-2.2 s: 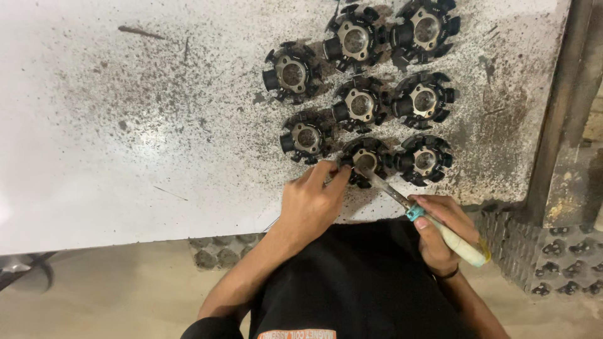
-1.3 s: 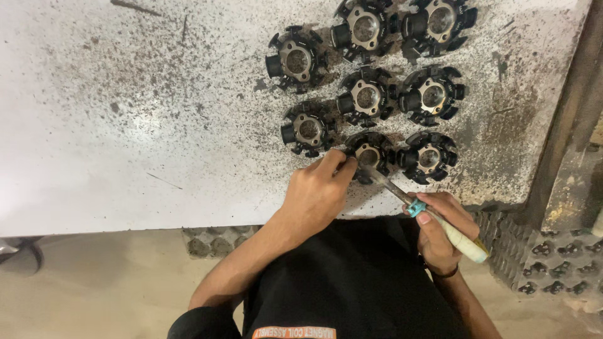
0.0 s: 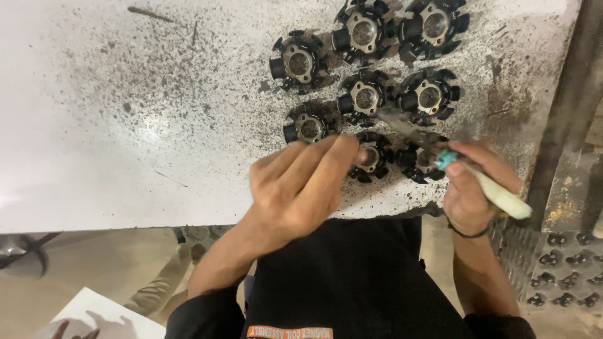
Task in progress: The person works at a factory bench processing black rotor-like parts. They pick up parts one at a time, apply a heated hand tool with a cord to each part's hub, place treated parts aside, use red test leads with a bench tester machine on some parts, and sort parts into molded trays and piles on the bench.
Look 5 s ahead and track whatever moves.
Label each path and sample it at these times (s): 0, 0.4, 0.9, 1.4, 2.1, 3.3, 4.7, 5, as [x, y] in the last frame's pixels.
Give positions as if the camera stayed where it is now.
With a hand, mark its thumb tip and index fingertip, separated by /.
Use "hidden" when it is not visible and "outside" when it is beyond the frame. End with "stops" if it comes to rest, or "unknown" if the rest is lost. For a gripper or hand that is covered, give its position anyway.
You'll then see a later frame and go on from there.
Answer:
soldering iron with teal collar: [468, 175] [441, 162] [452, 139] [452, 144] [486, 132] [454, 68] [511, 34] outside
thin dark filler wire: hidden hidden hidden hidden hidden [268, 206] [273, 183] [267, 168]
left hand: [342, 150]/[344, 137] [335, 121]/[345, 104] [342, 120]/[349, 104] [341, 117]/[349, 103] [343, 114]/[351, 96] [338, 44]/[344, 37] [328, 30]/[345, 20] outside
right hand: [459, 169]/[458, 151] [425, 152]/[426, 136] [438, 133]/[433, 119] [438, 137]/[434, 123] [472, 127]/[467, 110] [439, 61]/[434, 45] [485, 19]/[482, 2] outside

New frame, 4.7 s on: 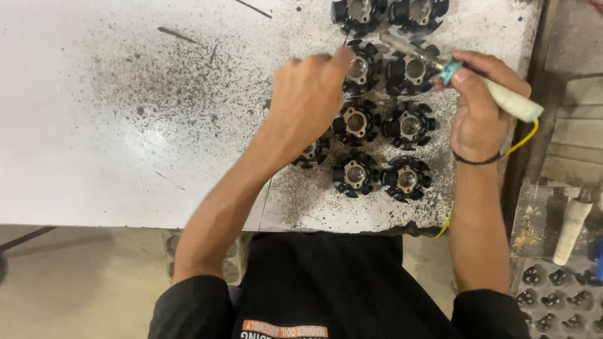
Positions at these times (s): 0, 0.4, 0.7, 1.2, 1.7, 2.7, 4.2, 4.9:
soldering iron with teal collar: [473, 83] [426, 44] [426, 51] [435, 32] [435, 42] [541, 182] [551, 234] [551, 234]
cream-handled soldering iron with green cord: [576, 221] [576, 221] [576, 221] [576, 221] [576, 221] [576, 221] [556, 271] [447, 221]
thin dark filler wire: [268, 193] [263, 179] [264, 180] [259, 189] [265, 170] hidden [433, 242] hidden
left hand: [328, 66]/[342, 60] outside [331, 12]/[337, 10] [337, 10]/[343, 8] [338, 10]/[344, 6] [338, 71]/[352, 65] [426, 246]/[432, 242] [424, 230]/[438, 225]
right hand: [454, 70]/[451, 58] [412, 37]/[413, 22] [410, 43]/[412, 28] [422, 24]/[415, 13] [421, 33]/[417, 19] [534, 169]/[542, 151] [534, 279]/[550, 283] [478, 250]/[456, 206]

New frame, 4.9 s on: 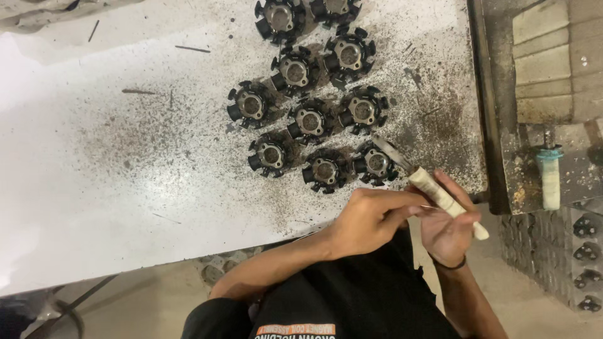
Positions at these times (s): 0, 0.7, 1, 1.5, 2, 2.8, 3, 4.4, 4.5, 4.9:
cream-handled soldering iron with green cord: [435, 191] [437, 214] [437, 212] [443, 212] [443, 213] [427, 155] [426, 154] [428, 153] [451, 147] [424, 85]
left hand: [408, 207]/[420, 198] [356, 184]/[363, 173] [354, 187]/[361, 172] [355, 191]/[361, 172] [355, 183]/[362, 169] [334, 136]/[344, 117] [340, 131]/[345, 121] [341, 127]/[348, 118] [340, 129]/[345, 120] [334, 39]/[339, 22]
right hand: [472, 214]/[442, 174] [442, 216]/[434, 201] [442, 214]/[434, 201] [448, 215]/[438, 203] [448, 214]/[439, 202] [432, 155]/[423, 145] [430, 154]/[422, 144] [439, 155]/[432, 146] [463, 147]/[455, 141] [427, 83]/[420, 75]

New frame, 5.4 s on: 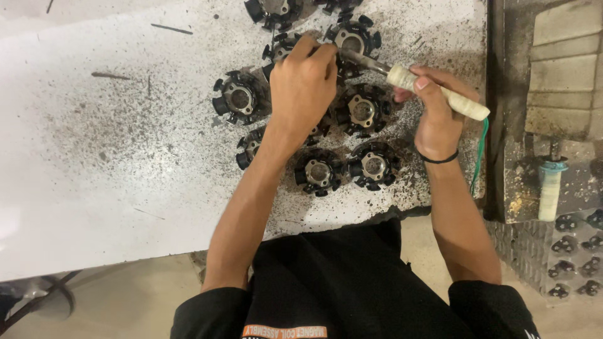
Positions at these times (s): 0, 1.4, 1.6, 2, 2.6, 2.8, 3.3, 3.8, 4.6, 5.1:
cream-handled soldering iron with green cord: [420, 86] [425, 83] [459, 73] [425, 19] [425, 89] [421, 90] [419, 94] stops
thin dark filler wire: hidden hidden [271, 197] [254, 213] hidden hidden hidden hidden hidden hidden
left hand: [329, 58]/[332, 50] [332, 56]/[334, 50] [329, 57]/[331, 50] outside [316, 65]/[328, 53] [319, 64]/[331, 54] [325, 63]/[333, 56] [322, 62]/[331, 54] stops
right hand: [423, 80]/[415, 69] [427, 77]/[418, 70] [466, 66]/[457, 57] [428, 9]/[416, 4] [427, 81]/[420, 74] [428, 81]/[417, 77] [421, 86]/[412, 80] [424, 93]/[416, 84] [419, 89]/[410, 83] [421, 87]/[414, 79]

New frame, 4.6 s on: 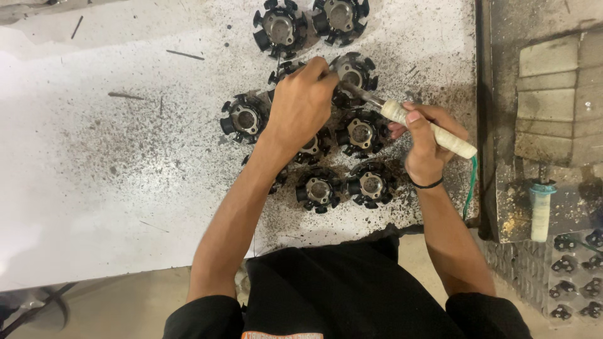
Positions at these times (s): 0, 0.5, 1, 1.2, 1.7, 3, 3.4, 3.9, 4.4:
cream-handled soldering iron with green cord: [415, 121] [415, 120] [414, 51] [408, 52] [409, 50] [412, 48] [417, 46] [412, 48] [428, 44]
thin dark filler wire: hidden hidden [254, 222] [253, 213] [255, 216] [262, 211] [261, 212] [263, 211] hidden
left hand: [324, 82]/[331, 78] [322, 84]/[331, 77] outside [318, 26]/[319, 11] [317, 22]/[322, 17] [316, 21]/[321, 22] [319, 18]/[324, 16] [321, 14]/[323, 13] [214, 106]/[216, 102]
right hand: [414, 113]/[407, 107] [417, 112]/[410, 104] [414, 39]/[406, 34] [408, 44]/[402, 35] [407, 42]/[400, 34] [411, 42]/[403, 35] [418, 38]/[408, 32] [411, 40]/[403, 34] [433, 34]/[423, 25]

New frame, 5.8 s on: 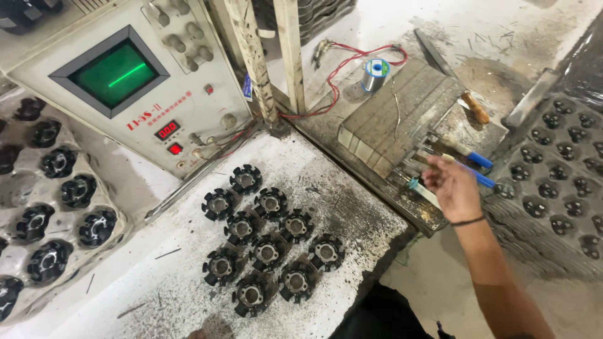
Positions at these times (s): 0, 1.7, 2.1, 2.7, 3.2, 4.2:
red test leads with clips: [353, 58] [358, 28] [493, 30] [462, 259] [417, 277] [372, 239]
left hand: [201, 290]/[203, 293] [219, 278]/[224, 277] [296, 264]/[303, 265] [449, 308]/[460, 305] [419, 305]/[424, 297] [419, 301]/[421, 296]
right hand: [441, 160]/[428, 158] outside outside outside [419, 166]/[413, 152] [336, 241]/[336, 233]

